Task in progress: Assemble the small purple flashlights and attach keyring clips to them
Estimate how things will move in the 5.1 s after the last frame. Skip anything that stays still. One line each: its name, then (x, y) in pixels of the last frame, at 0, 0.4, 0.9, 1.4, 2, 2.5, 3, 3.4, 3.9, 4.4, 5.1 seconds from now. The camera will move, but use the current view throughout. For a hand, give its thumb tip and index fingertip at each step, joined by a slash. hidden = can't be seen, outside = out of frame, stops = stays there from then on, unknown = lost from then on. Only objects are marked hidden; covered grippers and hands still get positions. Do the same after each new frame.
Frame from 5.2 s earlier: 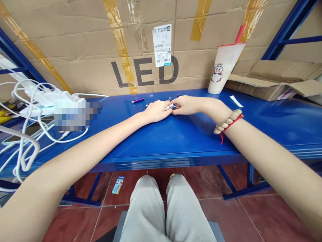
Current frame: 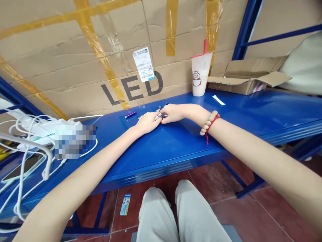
small purple flashlight with silver end: (157, 117) (157, 117) (151, 112) (150, 112) (145, 110) (146, 111) (146, 110) stops
silver keyring clip: (164, 115) (163, 116) (159, 109) (158, 109) (156, 111) (156, 111) (154, 104) (154, 105) (154, 101) (154, 103) (155, 107)
left hand: (160, 117)/(161, 121) (159, 118)/(160, 122) (157, 109)/(156, 116) (156, 110)/(157, 114) (152, 107)/(153, 114) (154, 107)/(152, 115) (156, 103)/(156, 111) (157, 105)/(156, 111) (153, 101)/(157, 107) (154, 101)/(156, 108) (154, 105)/(157, 109)
right hand: (163, 123)/(164, 122) (162, 122)/(164, 122) (157, 114)/(154, 113) (157, 106)/(154, 109) (156, 113)/(156, 114) (155, 115)/(157, 117) (155, 107)/(158, 112) (155, 106)/(157, 110) (156, 102)/(157, 106) (155, 105)/(157, 110) (155, 107)/(156, 110)

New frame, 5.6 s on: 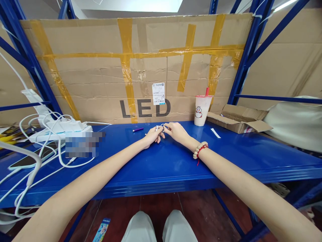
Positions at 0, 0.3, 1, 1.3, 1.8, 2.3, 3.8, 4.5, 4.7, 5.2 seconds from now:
silver keyring clip: (164, 127) (163, 127) (166, 125) (167, 129) (166, 131) (166, 134) stops
right hand: (164, 128)/(165, 132) (164, 128)/(165, 133) (167, 125)/(168, 130) (167, 128)/(171, 134) (166, 132)/(172, 134) (163, 125)/(166, 133) (161, 129)/(159, 129) (161, 131)/(160, 131) stops

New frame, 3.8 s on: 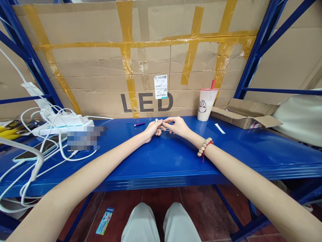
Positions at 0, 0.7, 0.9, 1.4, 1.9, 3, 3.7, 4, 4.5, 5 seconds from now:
left hand: (163, 119)/(165, 125) (165, 120)/(166, 126) (166, 120)/(167, 125) (165, 120)/(166, 127) (166, 120)/(168, 129) (156, 115)/(157, 124) (165, 121)/(163, 127) (165, 122)/(163, 128) (164, 124)/(164, 128) (162, 126)/(166, 125)
right hand: (163, 124)/(161, 124) (163, 125)/(162, 126) (163, 125)/(162, 126) (163, 125)/(163, 127) (164, 126)/(164, 130) (165, 118)/(163, 119) (164, 120)/(163, 121) (165, 121)/(163, 122) (165, 124)/(165, 125) (161, 126)/(164, 129)

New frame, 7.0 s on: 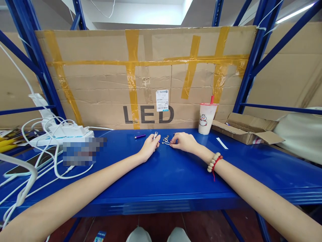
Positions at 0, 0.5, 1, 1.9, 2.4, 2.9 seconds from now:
small purple flashlight with silver end: (155, 136) (154, 137) (156, 138) (158, 138) (161, 141) (161, 140)
silver keyring clip: (168, 143) (165, 143) (164, 142) (166, 140) (164, 133) (163, 135)
left hand: (161, 134)/(158, 140) (163, 138)/(157, 141) (161, 140)/(157, 141) (165, 138)/(159, 142) (167, 143)/(164, 144) (163, 138)/(162, 144)
right hand: (172, 145)/(171, 146) (169, 147)/(168, 147) (165, 144)/(162, 141) (164, 141)/(164, 145) (164, 133)/(162, 137) (164, 134)/(163, 139)

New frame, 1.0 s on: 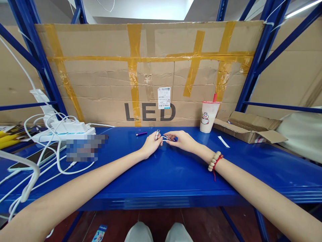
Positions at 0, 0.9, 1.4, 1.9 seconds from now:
silver keyring clip: (166, 139) (167, 138) (165, 131) (165, 133)
left hand: (163, 138)/(159, 139) (166, 136)/(160, 139) (169, 141)/(165, 142) (165, 136)/(164, 142)
right hand: (167, 142)/(163, 138) (166, 138)/(165, 143) (166, 131)/(164, 135) (166, 131)/(165, 137)

